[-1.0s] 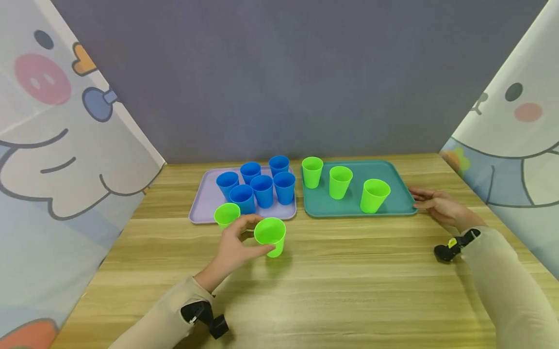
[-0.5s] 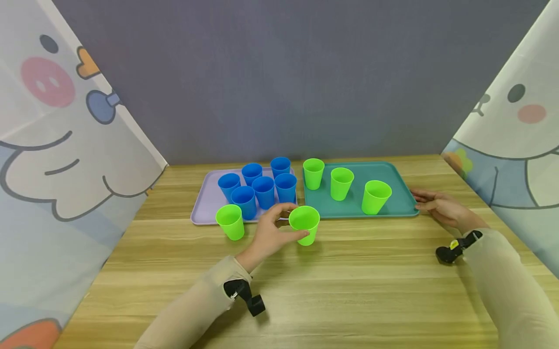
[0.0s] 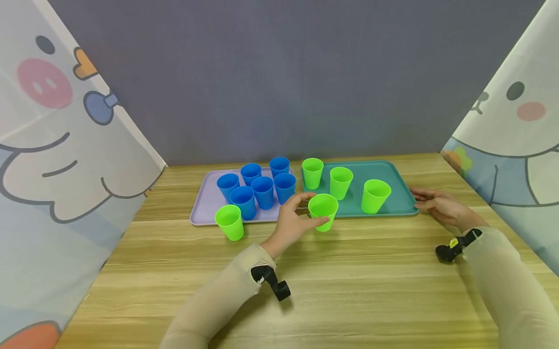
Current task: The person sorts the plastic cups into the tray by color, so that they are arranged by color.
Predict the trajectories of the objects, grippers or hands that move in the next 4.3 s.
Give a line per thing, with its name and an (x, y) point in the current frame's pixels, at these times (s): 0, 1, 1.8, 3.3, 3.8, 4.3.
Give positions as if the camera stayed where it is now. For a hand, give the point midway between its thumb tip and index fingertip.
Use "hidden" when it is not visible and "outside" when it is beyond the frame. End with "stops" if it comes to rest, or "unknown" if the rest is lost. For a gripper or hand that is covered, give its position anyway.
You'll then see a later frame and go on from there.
green plastic cup: (323, 211) (342, 195) stops
left hand: (324, 208) (345, 189) (348, 189) (261, 191) (212, 212) (219, 220)

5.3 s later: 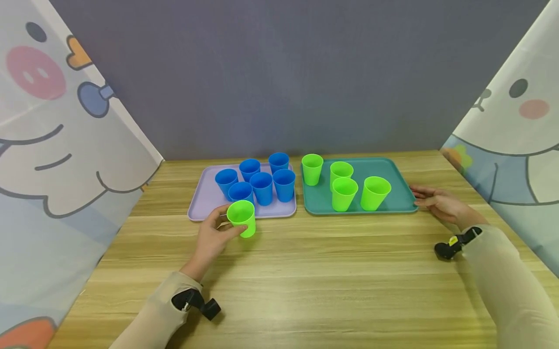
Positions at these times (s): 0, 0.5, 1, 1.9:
green plastic cup: (242, 218) (273, 214) (298, 205) (319, 194)
left hand: (237, 220) (269, 215) (297, 202) (319, 191)

